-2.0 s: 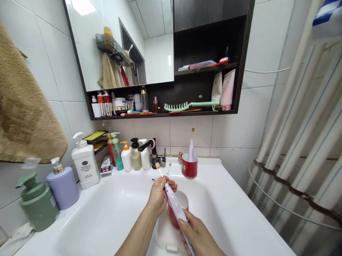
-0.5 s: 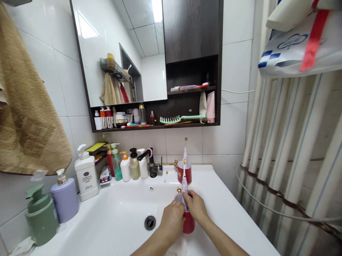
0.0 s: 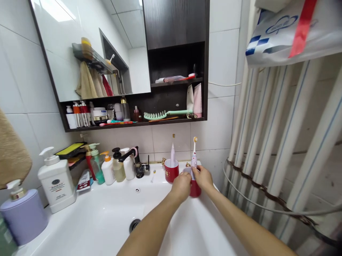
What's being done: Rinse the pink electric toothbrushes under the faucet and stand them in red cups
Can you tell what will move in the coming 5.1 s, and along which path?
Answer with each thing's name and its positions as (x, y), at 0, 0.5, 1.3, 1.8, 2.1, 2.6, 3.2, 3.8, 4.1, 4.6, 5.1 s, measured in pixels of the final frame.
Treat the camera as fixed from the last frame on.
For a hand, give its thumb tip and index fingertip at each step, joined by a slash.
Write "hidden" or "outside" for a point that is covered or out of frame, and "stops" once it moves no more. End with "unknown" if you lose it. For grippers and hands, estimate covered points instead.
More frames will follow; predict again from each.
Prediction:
pink electric toothbrush: (194, 163) (189, 154) (188, 158) stops
pink electric toothbrush: (173, 156) (173, 156) (155, 194) (163, 185) (164, 216) (160, 215) (158, 215) (157, 215) (158, 214) (157, 215) (157, 217)
red cup: (194, 186) (188, 173) stops
red cup: (172, 171) (169, 168) (162, 224) (160, 221) stops
toothbrush head with yellow bristles: (194, 144) (189, 139) stops
toothbrush head with tan bristles: (174, 139) (174, 139) (153, 169) (167, 149) (148, 184) (141, 185) stops
left hand: (189, 182)/(192, 182) (181, 169)/(182, 164) (154, 226)/(160, 218) (148, 202)/(152, 200) (154, 193)/(157, 194) (149, 193)/(149, 193) stops
right hand: (192, 167)/(193, 166) (188, 159)/(188, 157) (156, 202)/(155, 198) (157, 186)/(158, 184) (161, 220)/(156, 222) (156, 224)/(155, 220) (156, 222)/(153, 222) (156, 222)/(155, 227) (157, 223)/(155, 226) (157, 223)/(154, 228) (157, 222)/(154, 231)

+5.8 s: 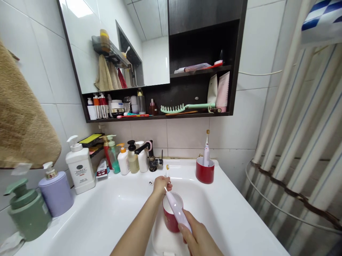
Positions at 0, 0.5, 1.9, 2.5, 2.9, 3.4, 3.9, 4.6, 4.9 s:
pink electric toothbrush: (178, 213) (177, 214) (177, 218) (178, 217) (178, 217) (179, 216) (179, 213) (183, 218) (174, 185)
toothbrush head with gray bristles: (167, 170) (167, 170) (159, 182) (158, 180) (159, 180) (161, 180) (161, 179) (171, 171) (180, 150)
left hand: (170, 178)/(168, 180) (171, 171)/(169, 171) (165, 186)/(165, 190) (167, 186)/(167, 191) (168, 187)/(168, 192) (169, 187)/(170, 192) (170, 186)/(171, 192) (174, 190)/(174, 192) (167, 208)/(170, 201)
right hand: (179, 222)/(175, 216) (179, 231)/(174, 214) (179, 227)/(174, 222) (178, 226)/(173, 219) (178, 225)/(173, 219) (177, 223)/(173, 219) (178, 223)/(174, 214) (180, 204)/(176, 210) (173, 177)/(172, 179)

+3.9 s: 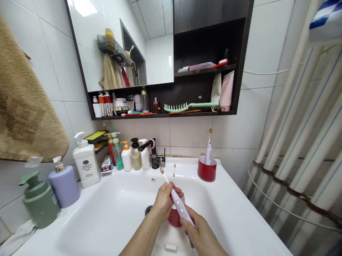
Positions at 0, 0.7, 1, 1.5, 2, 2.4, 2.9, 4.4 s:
pink electric toothbrush: (208, 154) (208, 154) (208, 154) (208, 154) (208, 154) (208, 154) (208, 154) (200, 182)
pink electric toothbrush: (181, 208) (185, 212) (177, 181) (176, 184) (184, 154) (187, 150) stops
red cup: (207, 169) (207, 169) (207, 169) (207, 169) (207, 169) (207, 169) (207, 169) (198, 201)
red cup: (175, 214) (175, 214) (177, 213) (180, 212) (189, 170) (190, 167) (188, 166) (188, 166)
toothbrush head with yellow bristles: (210, 134) (210, 134) (210, 134) (210, 134) (210, 134) (210, 134) (210, 134) (199, 152)
toothbrush head with gray bristles: (164, 175) (174, 168) (183, 147) (174, 160) (180, 136) (186, 134) stops
left hand: (173, 182)/(174, 187) (177, 185)/(177, 188) (170, 203)/(173, 196) (174, 208)/(178, 207) (187, 170)/(188, 170) (188, 166)/(191, 162) (195, 168)/(174, 146) (176, 192)/(177, 194)
right hand: (180, 216)/(176, 208) (182, 198)/(179, 204) (176, 173)/(175, 176) (174, 184)/(173, 186) (194, 172)/(194, 166) (195, 169)/(196, 165) (191, 168)/(198, 148) (197, 202)/(196, 201)

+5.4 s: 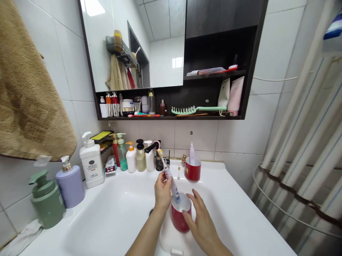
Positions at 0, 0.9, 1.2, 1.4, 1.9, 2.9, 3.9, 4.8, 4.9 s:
pink electric toothbrush: (172, 185) (184, 211) (183, 211) (183, 212) (183, 214) (185, 208) (185, 212) (187, 210) (187, 210)
toothbrush head with yellow bristles: (162, 157) (166, 178) (165, 178) (165, 179) (163, 179) (175, 172) stops
toothbrush head with tan bristles: (178, 171) (178, 171) (178, 171) (178, 171) (178, 171) (177, 169) (164, 176) (167, 173) (167, 174)
left hand: (171, 179)/(168, 173) (173, 186)/(174, 187) (172, 185)/(173, 188) (172, 185)/(173, 188) (170, 185)/(171, 187) (178, 174)/(176, 174) (171, 177)/(169, 180) (174, 177)/(176, 184) (175, 177)/(176, 184)
right hand: (186, 211)/(186, 195) (188, 221)/(184, 221) (187, 222)/(183, 223) (187, 223)/(183, 224) (188, 223)/(184, 227) (192, 225)/(184, 213) (191, 225)/(184, 219) (189, 221)/(185, 218) (189, 221)/(185, 217)

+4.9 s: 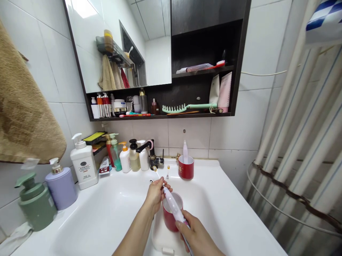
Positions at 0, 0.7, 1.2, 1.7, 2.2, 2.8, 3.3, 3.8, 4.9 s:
pink electric toothbrush: (175, 208) (176, 207) (176, 206) (178, 208) (174, 189) (182, 187) (210, 160) (206, 153) (207, 156)
pink electric toothbrush: (185, 152) (185, 152) (185, 152) (185, 152) (185, 152) (185, 152) (185, 152) (185, 152) (187, 189)
red cup: (172, 215) (172, 215) (172, 215) (172, 215) (176, 219) (187, 218) (213, 187) (208, 176) (207, 173)
red cup: (186, 168) (186, 168) (186, 168) (186, 168) (186, 168) (186, 168) (186, 168) (186, 168) (175, 215)
toothbrush head with tan bristles: (157, 173) (159, 173) (159, 172) (165, 171) (176, 156) (183, 160) (209, 140) stops
toothbrush head with gray bristles: (184, 135) (184, 135) (184, 135) (184, 135) (184, 135) (184, 135) (184, 135) (184, 135) (196, 164)
left hand: (164, 176)/(165, 183) (166, 178)/(168, 184) (167, 178)/(168, 184) (173, 180)/(176, 186) (169, 215)/(173, 211) (182, 220)/(187, 217) (212, 184)/(214, 184) (203, 171)/(205, 166) (174, 218)/(177, 214)
right hand: (175, 219)/(172, 216) (177, 220)/(173, 212) (175, 216)/(173, 215) (176, 211)/(172, 214) (170, 185)/(170, 188) (180, 188)/(178, 191) (206, 164)/(206, 164) (204, 158)/(204, 157) (184, 191)/(184, 184)

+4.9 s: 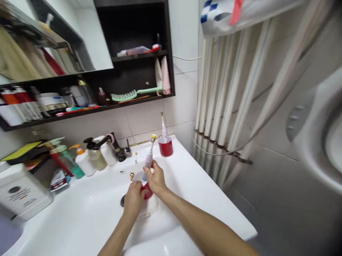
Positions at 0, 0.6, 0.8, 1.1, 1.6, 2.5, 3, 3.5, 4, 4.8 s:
pink electric toothbrush: (149, 164) (135, 179) (134, 183) (140, 186) (143, 186) (143, 187) (144, 188) (141, 192) (143, 179) (142, 183)
toothbrush head with yellow bristles: (136, 157) (136, 157) (136, 157) (136, 157) (136, 157) (136, 157) (136, 157) (136, 157) (136, 157) (131, 163)
toothbrush head with gray bristles: (153, 142) (122, 160) (120, 167) (121, 167) (121, 164) (121, 166) (120, 167) (113, 169) (136, 153) (138, 156)
left hand: (143, 190)/(145, 187) (131, 167)/(134, 166) (130, 172)/(132, 170) (130, 172)/(131, 171) (130, 169)/(130, 170) (128, 169)/(130, 171) (127, 169)/(129, 171) (123, 171)/(125, 172) (140, 156)/(139, 157) (129, 162)/(129, 164)
right hand: (145, 166)/(145, 161) (139, 185)/(140, 182) (141, 192)/(141, 184) (140, 191)/(137, 189) (138, 187)/(138, 193) (140, 188)/(139, 194) (139, 189)/(138, 194) (139, 194)/(136, 199) (140, 182)/(138, 183) (141, 187)/(138, 186)

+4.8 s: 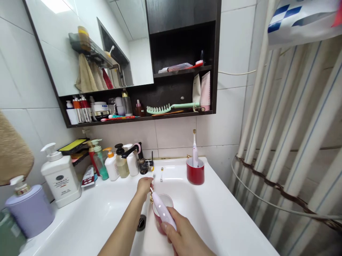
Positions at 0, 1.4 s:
pink electric toothbrush: (164, 213) (163, 221)
toothbrush head with yellow bristles: (153, 180) (145, 181)
left hand: (152, 180)/(152, 182) (151, 187)/(152, 190)
right hand: (164, 223)/(160, 218) (161, 223)/(158, 228)

